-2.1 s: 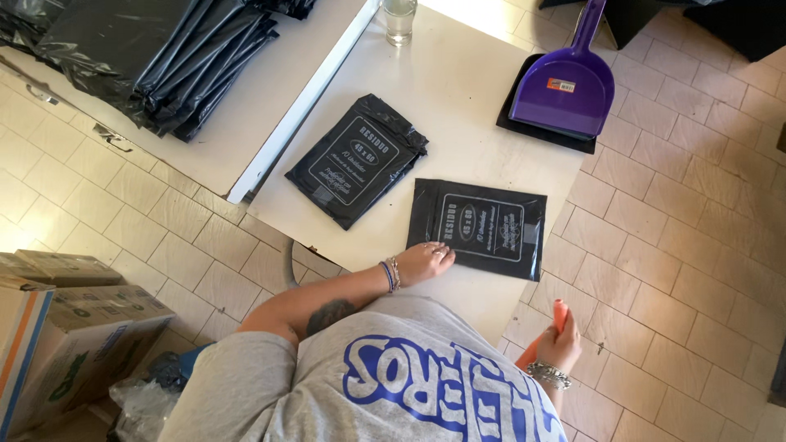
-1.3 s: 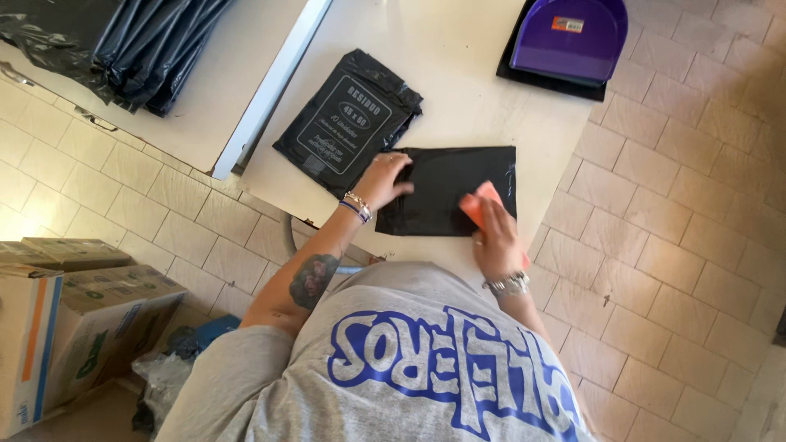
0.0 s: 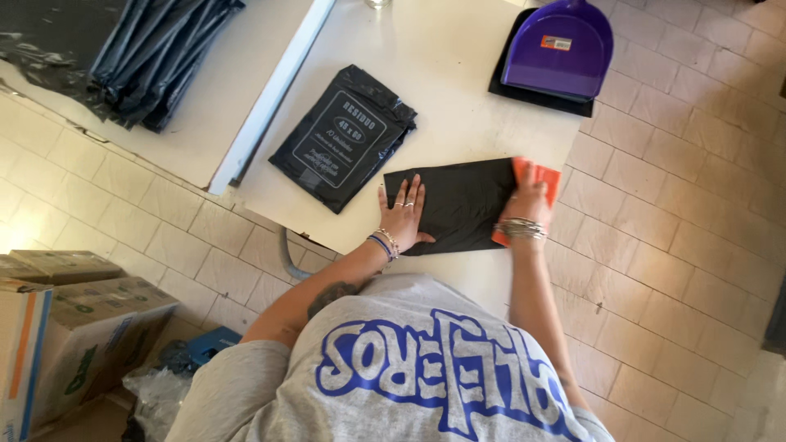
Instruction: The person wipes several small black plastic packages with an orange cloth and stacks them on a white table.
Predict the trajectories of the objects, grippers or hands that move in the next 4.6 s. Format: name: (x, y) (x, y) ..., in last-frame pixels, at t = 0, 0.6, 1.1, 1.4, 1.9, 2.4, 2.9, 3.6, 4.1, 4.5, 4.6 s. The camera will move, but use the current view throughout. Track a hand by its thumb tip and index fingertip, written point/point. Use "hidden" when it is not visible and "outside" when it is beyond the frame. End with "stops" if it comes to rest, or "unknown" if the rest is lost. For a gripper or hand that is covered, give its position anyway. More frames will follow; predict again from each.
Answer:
orange cloth: (531, 196) (464, 205) (465, 205) (465, 205) (463, 209) (537, 226) (468, 200) (462, 262) (486, 276) (476, 278) (479, 275)
black plastic package: (452, 206) (463, 211) (463, 211) (463, 210) (462, 208) (462, 206) (466, 209) (465, 207) (464, 215) (384, 176) (313, 164)
left hand: (430, 244)/(421, 188) (428, 234)/(426, 189) (428, 233)/(424, 187) (428, 233)/(424, 187) (427, 233)/(423, 187) (424, 244)/(424, 186) (397, 195)/(406, 181) (409, 201)/(404, 174) (457, 185)/(439, 163) (382, 177)/(364, 182) (330, 153)/(308, 167)
right hand: (519, 199)/(528, 165) (440, 211)/(434, 181) (441, 209)/(437, 179) (441, 210)/(437, 179) (443, 225)/(432, 200) (532, 248)/(529, 231) (458, 206)/(450, 178) (443, 275)/(430, 263) (472, 279)/(454, 265) (465, 282)/(448, 258) (464, 280)/(449, 257)

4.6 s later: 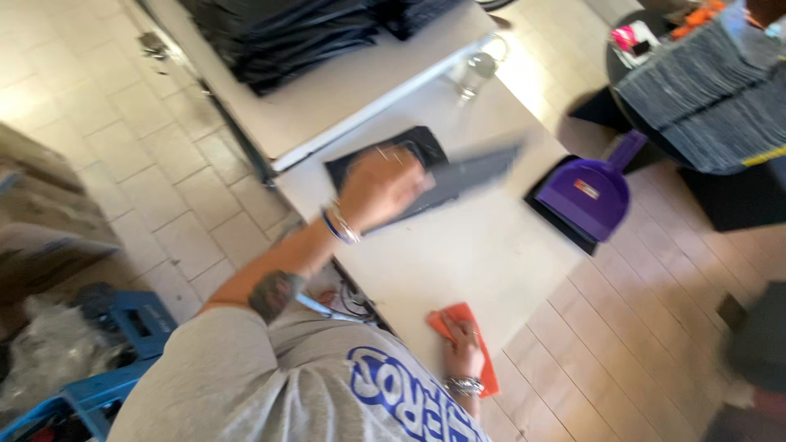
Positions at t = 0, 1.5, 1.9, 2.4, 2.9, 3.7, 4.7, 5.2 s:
orange cloth: (464, 344) (441, 314) (457, 306) (527, 324) (424, 275) (518, 304) (551, 331) (558, 338)
black plastic package: (448, 182) outside stops
black plastic package: (383, 153) (383, 153) (383, 153) (383, 153) (399, 180) (413, 175) (563, 279) (483, 284)
left hand: (429, 180)/(405, 182) (246, 31)/(241, 17) (345, 170)/(342, 164) (342, 184)/(332, 162) (343, 171)/(333, 162) (366, 143)/(365, 149) (561, 229)/(557, 233) (444, 224)/(455, 220)
right hand: (449, 342)/(443, 316) (426, 308)/(430, 282) (441, 302)/(445, 279) (517, 306)/(527, 290) (403, 284)/(395, 264) (499, 287)/(520, 269) (541, 296)/(544, 296) (547, 338)/(567, 327)

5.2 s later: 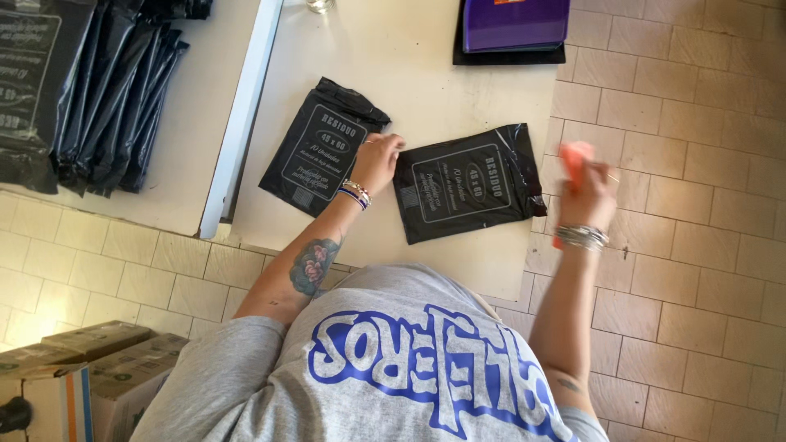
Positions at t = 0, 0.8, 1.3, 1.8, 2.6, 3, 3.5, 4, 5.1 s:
orange cloth: (574, 178) (450, 195) (468, 233) (453, 193) (514, 165) (533, 176) (532, 227) (523, 266) (572, 208)
black plastic package: (468, 183) (468, 179) (471, 182) (468, 180) (465, 186) (466, 181) (466, 187) (471, 188) (504, 118)
left hand: (394, 154)/(401, 143) (399, 186)/(392, 146) (414, 195)/(399, 152) (426, 225)/(416, 168) (431, 228)/(418, 167) (434, 226)/(418, 167) (430, 228)/(422, 171) (424, 161)/(416, 143) (489, 159)/(498, 156)
right hand: (564, 184)/(575, 161) (425, 213)/(411, 193) (452, 252)/(432, 236) (423, 196)/(422, 169) (492, 150)/(506, 129) (513, 162)/(525, 143) (536, 219)/(548, 203) (505, 277)/(510, 257) (580, 190)/(587, 185)

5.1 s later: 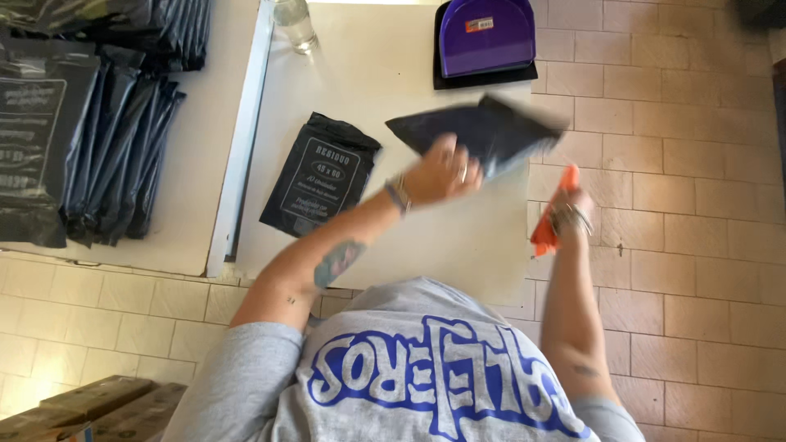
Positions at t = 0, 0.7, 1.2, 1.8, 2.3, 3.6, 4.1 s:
orange cloth: (555, 211) (454, 187) (427, 193) (468, 241) (467, 173) (487, 148) (539, 152)
black plastic package: (479, 135) (450, 176) (450, 179) (447, 182) (441, 182) (446, 177) (453, 183)
left hand: (470, 174)/(478, 169) (365, 209)/(372, 203) (374, 212)/(379, 210) (380, 216)/(381, 208) (427, 217)/(402, 171) (428, 214)/(409, 177) (420, 202)/(412, 181)
right hand: (560, 194)/(566, 189) (439, 195)/(433, 170) (402, 209)/(389, 188) (452, 263)/(425, 250) (475, 197)/(470, 177) (464, 138)/(465, 120) (538, 161)/(536, 140)

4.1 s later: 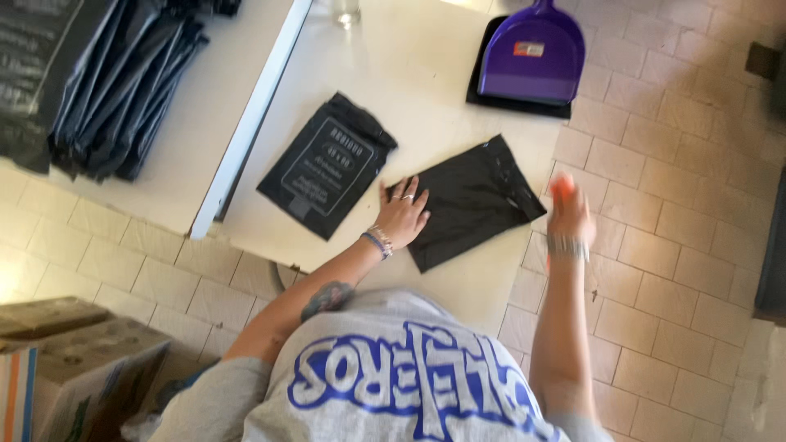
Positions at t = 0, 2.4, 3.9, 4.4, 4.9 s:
orange cloth: (561, 196) (448, 285) (464, 304) (470, 301) (469, 292)
black plastic package: (467, 203) outside hidden hidden hidden
black plastic package: (327, 165) (327, 165) (335, 163) (348, 160) (384, 177)
left hand: (428, 212)/(426, 189) outside (292, 181)/(279, 171) (309, 165)/(316, 144) (336, 164)/(322, 138)
right hand: (558, 205)/(563, 183) (434, 290)/(447, 284) (439, 293)/(459, 281) (444, 295)/(463, 272) (462, 289)/(468, 261)

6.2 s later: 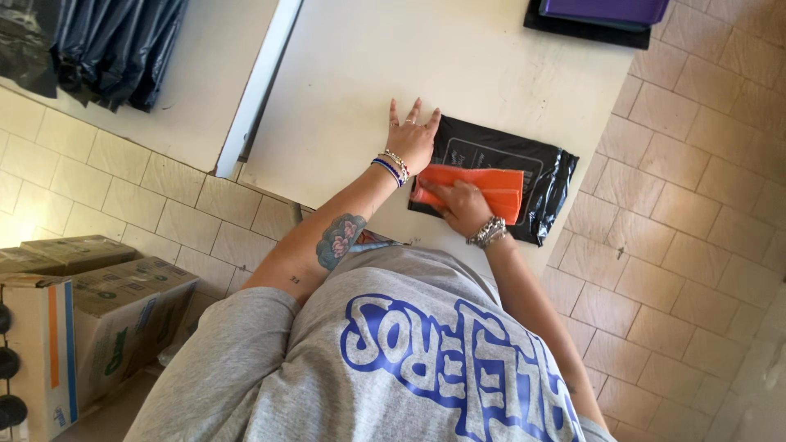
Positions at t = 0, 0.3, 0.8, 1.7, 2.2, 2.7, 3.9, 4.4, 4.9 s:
orange cloth: (473, 193) (483, 218) (484, 195) (563, 187) (568, 246) (531, 173) (578, 272) (469, 238) (521, 130)
black plastic package: (494, 178) (496, 177) (495, 180) (493, 177) (498, 183) (502, 184) (496, 177) (509, 151) (429, 39)
left hand: (428, 144)/(437, 113) (440, 152)/(442, 113) (429, 208)/(448, 139) (436, 214)/(450, 142) (437, 214)/(450, 144) (427, 151)/(451, 114) (475, 141)/(471, 115) (506, 120)/(491, 115) (385, 46)/(372, 49)
right hand: (433, 203)/(427, 184) (448, 236)/(439, 216) (448, 189)/(452, 154) (557, 162)/(586, 142) (552, 225)/(575, 198) (508, 160)/(509, 138) (563, 274)/(569, 251) (436, 247)/(423, 225) (507, 129)/(502, 98)

